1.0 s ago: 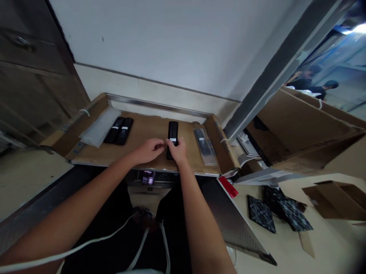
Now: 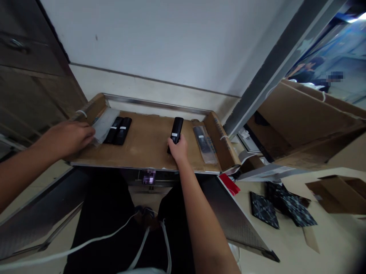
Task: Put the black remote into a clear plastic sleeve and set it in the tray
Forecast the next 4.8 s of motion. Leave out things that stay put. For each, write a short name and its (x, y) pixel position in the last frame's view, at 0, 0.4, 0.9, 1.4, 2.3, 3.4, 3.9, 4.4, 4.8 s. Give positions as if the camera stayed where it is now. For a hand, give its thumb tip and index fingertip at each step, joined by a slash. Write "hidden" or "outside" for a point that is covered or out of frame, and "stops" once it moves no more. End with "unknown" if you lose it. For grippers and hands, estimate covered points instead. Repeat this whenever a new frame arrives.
black remote control: (176, 135) (175, 134) (175, 135) (175, 135) hidden (169, 140) (171, 140) stops
clear plastic sleeve: hidden hidden hidden hidden (145, 121) (145, 120) (145, 119) (146, 121) (151, 116)
left hand: (92, 137)/(89, 138) (93, 139)/(93, 135) (97, 142)/(100, 132) unknown

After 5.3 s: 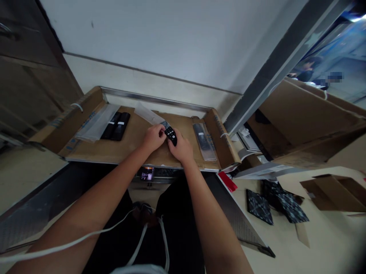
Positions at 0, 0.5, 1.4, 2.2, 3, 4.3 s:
clear plastic sleeve: (151, 116) (145, 117) (151, 112) (156, 112) (163, 117) (164, 125)
left hand: (162, 133)/(165, 132) (163, 129)/(163, 129) (165, 132)/(166, 131) (163, 134)/(165, 134) (167, 138)/(168, 138) (166, 140)/(166, 142)

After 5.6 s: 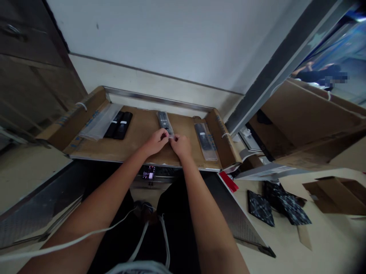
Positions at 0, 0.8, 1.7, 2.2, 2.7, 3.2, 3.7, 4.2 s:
black remote control: (165, 125) (166, 128) (166, 125) (158, 129) (159, 131) (161, 132) (180, 130) (192, 132)
clear plastic sleeve: (165, 126) (167, 131) (166, 125) (160, 136) (160, 137) (162, 138) (181, 136) (193, 136)
left hand: (167, 137)/(168, 138) (163, 133)/(167, 133) (152, 127)/(154, 126) (156, 121)/(156, 131) (156, 122)/(157, 129) (160, 125)/(159, 128) (162, 128)/(163, 125) (162, 129)/(163, 128)
right hand: (170, 138)/(171, 141) (173, 144)/(173, 146) (167, 134)/(167, 129) (163, 133)/(158, 134) (164, 133)/(161, 138) (168, 132)/(165, 137) (178, 130)/(180, 136) (192, 138)/(193, 136)

